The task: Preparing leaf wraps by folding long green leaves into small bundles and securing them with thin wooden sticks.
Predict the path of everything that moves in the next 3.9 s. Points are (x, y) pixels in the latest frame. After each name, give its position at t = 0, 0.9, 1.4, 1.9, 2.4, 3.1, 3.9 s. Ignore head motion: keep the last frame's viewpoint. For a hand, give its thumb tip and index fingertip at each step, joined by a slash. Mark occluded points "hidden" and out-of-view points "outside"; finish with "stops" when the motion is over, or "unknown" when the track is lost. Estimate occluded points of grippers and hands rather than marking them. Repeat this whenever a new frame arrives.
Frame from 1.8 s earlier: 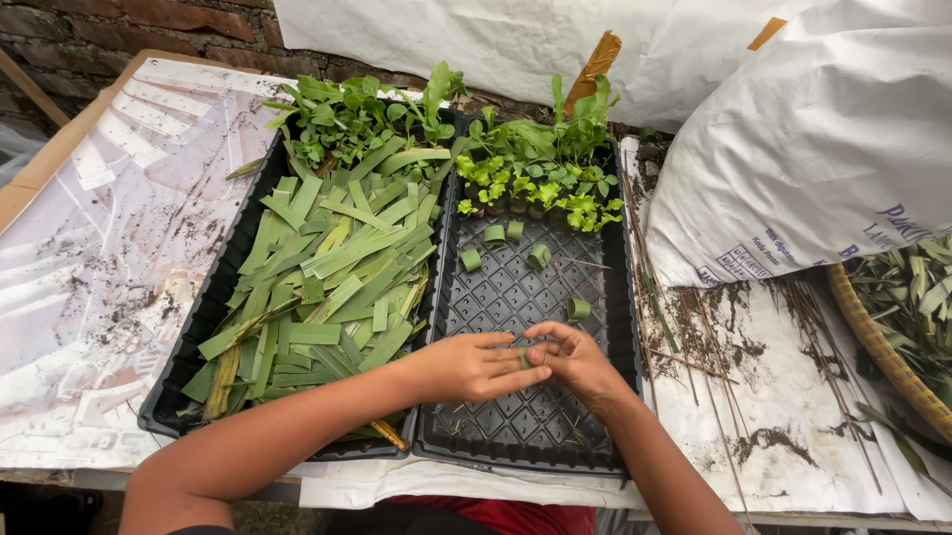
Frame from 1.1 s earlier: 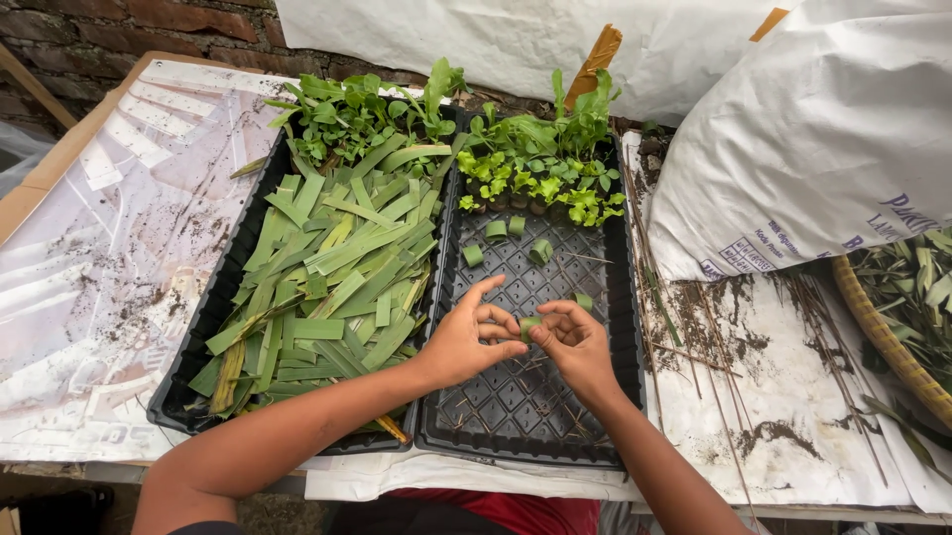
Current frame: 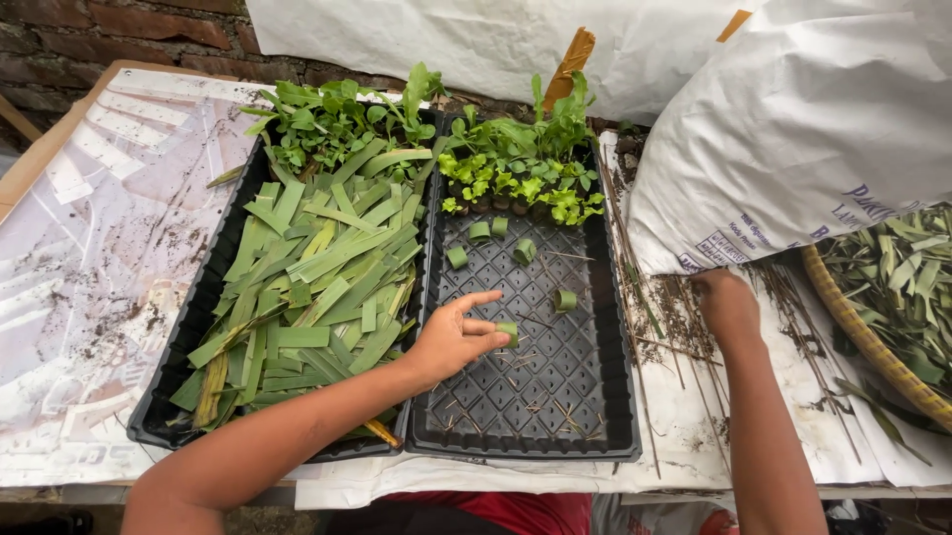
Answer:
rolled green leaf bundle: (507, 333) (504, 333) (504, 332) (501, 323) (492, 312) stops
short thin wooden stick: hidden hidden hidden (579, 259) (509, 313) (522, 320) (507, 326)
left hand: (508, 339)/(498, 294) (505, 338)/(501, 302) (505, 339)/(505, 313) (499, 328)/(495, 297) (492, 313)/(481, 284) stops
right hand: (702, 288)/(690, 280) (687, 291)/(693, 284) (722, 266)/(724, 261) (594, 285)/(593, 248) (525, 313)/(508, 308) (527, 328)/(525, 312) (510, 323)/(506, 322)

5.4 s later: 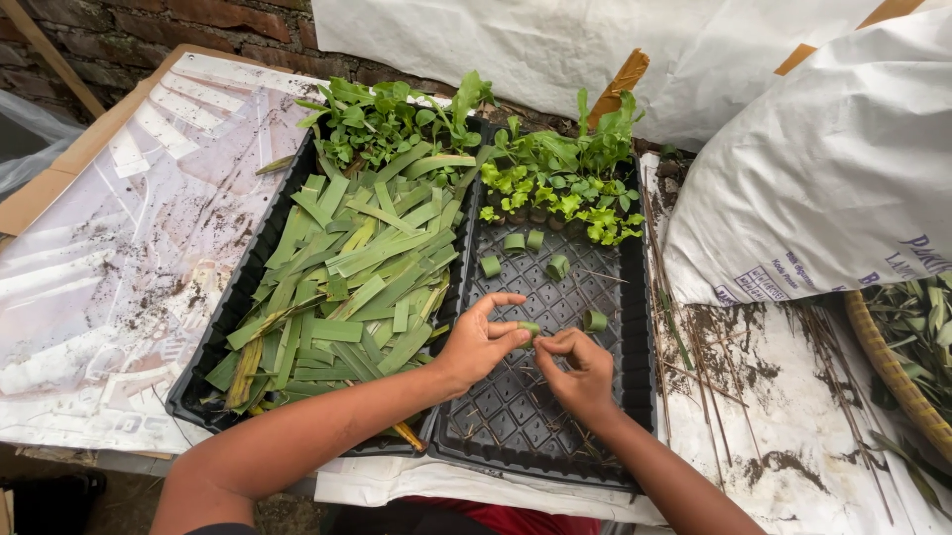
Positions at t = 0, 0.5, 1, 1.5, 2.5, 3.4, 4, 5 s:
left hand: (527, 332)/(525, 297) (529, 339)/(528, 285) (527, 336)/(522, 273) (525, 335)/(527, 283) (527, 343)/(519, 297) (528, 343)/(529, 307) (526, 339)/(526, 302) (532, 349)/(538, 316)
right hand: (537, 344)/(544, 348) (533, 342)/(539, 351) (530, 341)/(537, 348) (543, 335)/(540, 332) (545, 337)/(548, 340) (541, 337)/(542, 338) (546, 332)/(549, 327) (544, 343)/(545, 340)

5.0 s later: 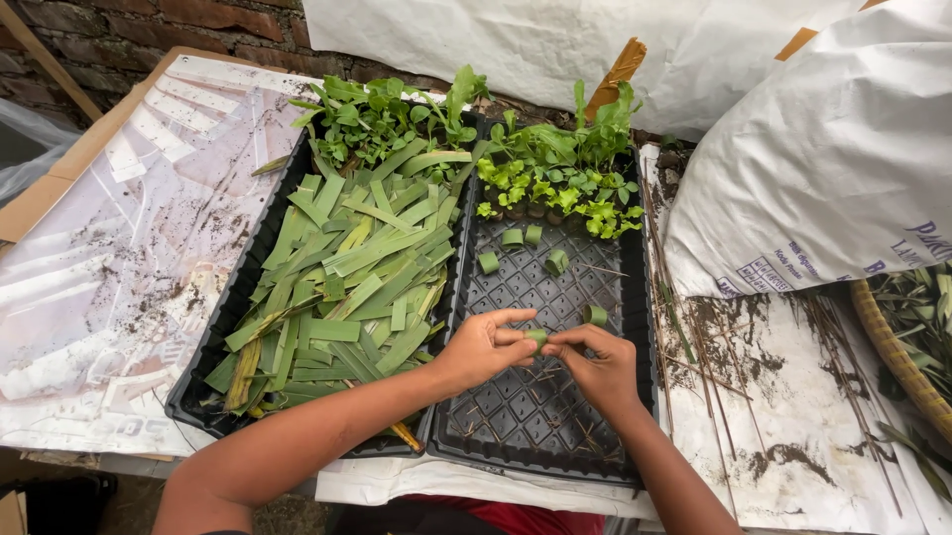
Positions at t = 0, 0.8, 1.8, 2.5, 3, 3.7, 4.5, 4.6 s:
rolled green leaf bundle: (535, 339) (528, 329) (525, 326) (532, 325) (536, 320) (486, 294) stops
left hand: (532, 346)/(538, 313) (531, 340)/(527, 311) (524, 326)/(522, 305) (521, 327)/(519, 286) (529, 329)/(524, 296) (428, 299)/(394, 237) (358, 262)/(308, 221) (358, 267)/(315, 219)
right hand: (545, 339)/(546, 336) (544, 339)/(555, 338) (565, 325)/(572, 321) (537, 334)/(538, 325) (535, 333)/(540, 325) (595, 347)/(589, 322) (558, 344)/(562, 315) (558, 344)/(559, 318)

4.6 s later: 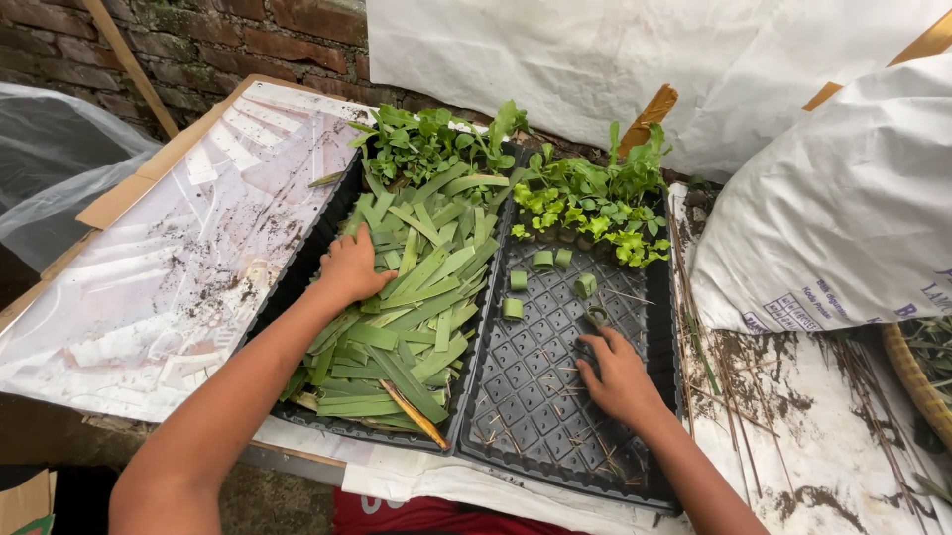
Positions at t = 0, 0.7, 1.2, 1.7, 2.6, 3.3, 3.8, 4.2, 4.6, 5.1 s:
green leaf strip: hidden hidden hidden hidden hidden (418, 223) (421, 208) (556, 298) (569, 315) (580, 308)
dark green leaf strip: hidden (356, 185) (363, 221) (363, 194) (384, 207) hidden hidden hidden hidden hidden
left hand: (396, 272)/(361, 226) (365, 212)/(354, 206) (373, 241)/(339, 204) (364, 209)/(358, 202) (393, 233)/(386, 188) (413, 255)/(409, 213) (407, 243)/(418, 202) (531, 291)/(558, 273) (558, 334)/(572, 285) (581, 312)/(602, 269)
right hand: (580, 361)/(582, 337) (580, 361)/(579, 339) (581, 362)/(579, 341) (582, 363)/(579, 342) (581, 365)/(578, 343) (581, 364)/(579, 342) (554, 300)/(547, 271) (581, 297)/(564, 289) (605, 304)/(596, 286) (564, 330)/(548, 324)

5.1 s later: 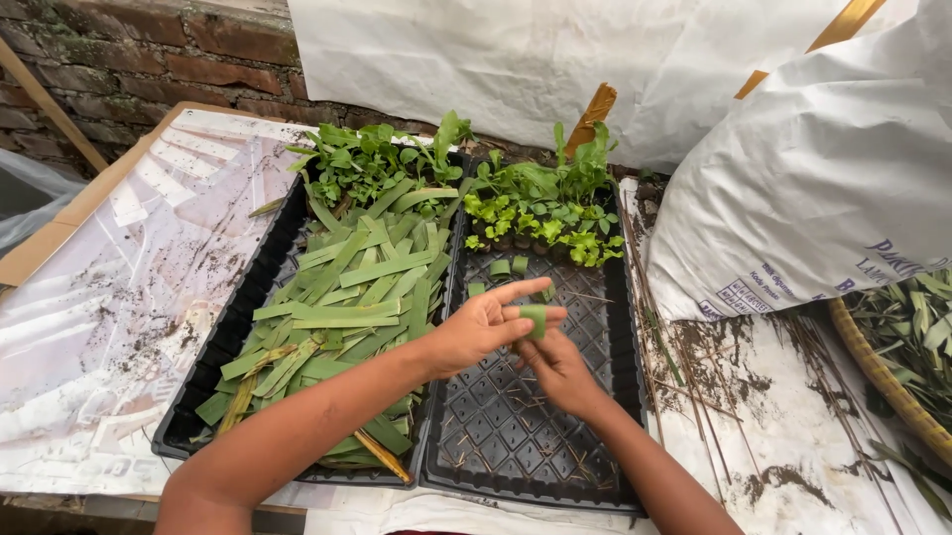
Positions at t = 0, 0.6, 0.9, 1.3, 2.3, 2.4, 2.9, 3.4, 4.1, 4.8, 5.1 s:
green leaf strip: (533, 320) (531, 322) (535, 336) (537, 340) (536, 344) (533, 345) (531, 375) (539, 358) (535, 351) (533, 347) (532, 339)
left hand: (531, 325)/(550, 279) (527, 339)/(549, 298) (522, 348)/(548, 309) (529, 349)/(548, 307) (544, 363)/(529, 288) (543, 361)/(527, 284) (530, 379)/(571, 379) (544, 371)/(549, 292) (541, 339)/(538, 294) (538, 334)/(541, 300) (543, 357)/(546, 316)
right hand: (521, 341)/(505, 337) (535, 336)/(533, 366) (544, 330)/(545, 375) (544, 333)/(539, 329) (535, 339)/(537, 335) (535, 340)/(537, 337) (527, 361)/(531, 372) (538, 346)/(522, 347) (544, 351)/(530, 338) (543, 343)/(538, 326) (540, 345)/(541, 328)

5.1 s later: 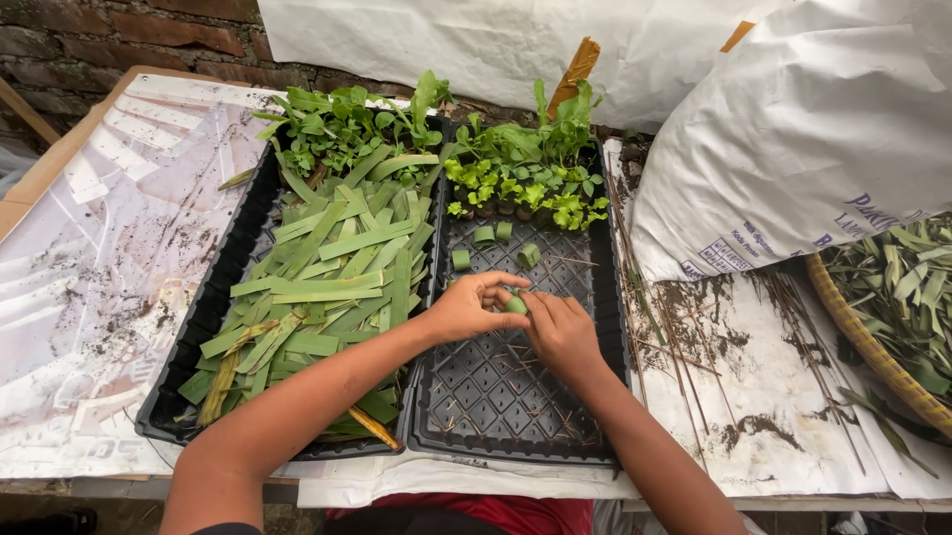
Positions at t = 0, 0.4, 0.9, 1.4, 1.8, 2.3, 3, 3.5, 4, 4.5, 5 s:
green leaf strip: (515, 305) (514, 307) (507, 323) (508, 320) (512, 315) (507, 330) (513, 313) (511, 309) (514, 308) (510, 293) (498, 275)
long thin wooden stick: hidden hidden hidden hidden hidden hidden hidden (640, 238) (709, 173) (637, 97) (533, 234)
narrow green leaf sliver: hidden hidden hidden hidden hidden hidden (634, 289) (658, 277) (692, 273) (654, 364) (654, 364)
left hand: (525, 321)/(528, 281) (520, 322)/(524, 280) (520, 310)/(523, 294) (522, 308)/(515, 285) (525, 331)/(526, 274) (517, 320)/(516, 285) (518, 319)/(517, 291) (516, 316)/(515, 292) (515, 318)/(514, 292) (510, 299)/(506, 265) (499, 279)/(492, 256)
right hand: (523, 310)/(524, 293) (523, 312)/(525, 301) (520, 320)/(524, 321) (522, 315)/(522, 307) (523, 318)/(530, 317) (515, 324)/(520, 321) (621, 311)/(634, 309) (661, 307)/(661, 309) (721, 292)/(706, 293) (640, 283)/(640, 301) (496, 305)/(537, 295)

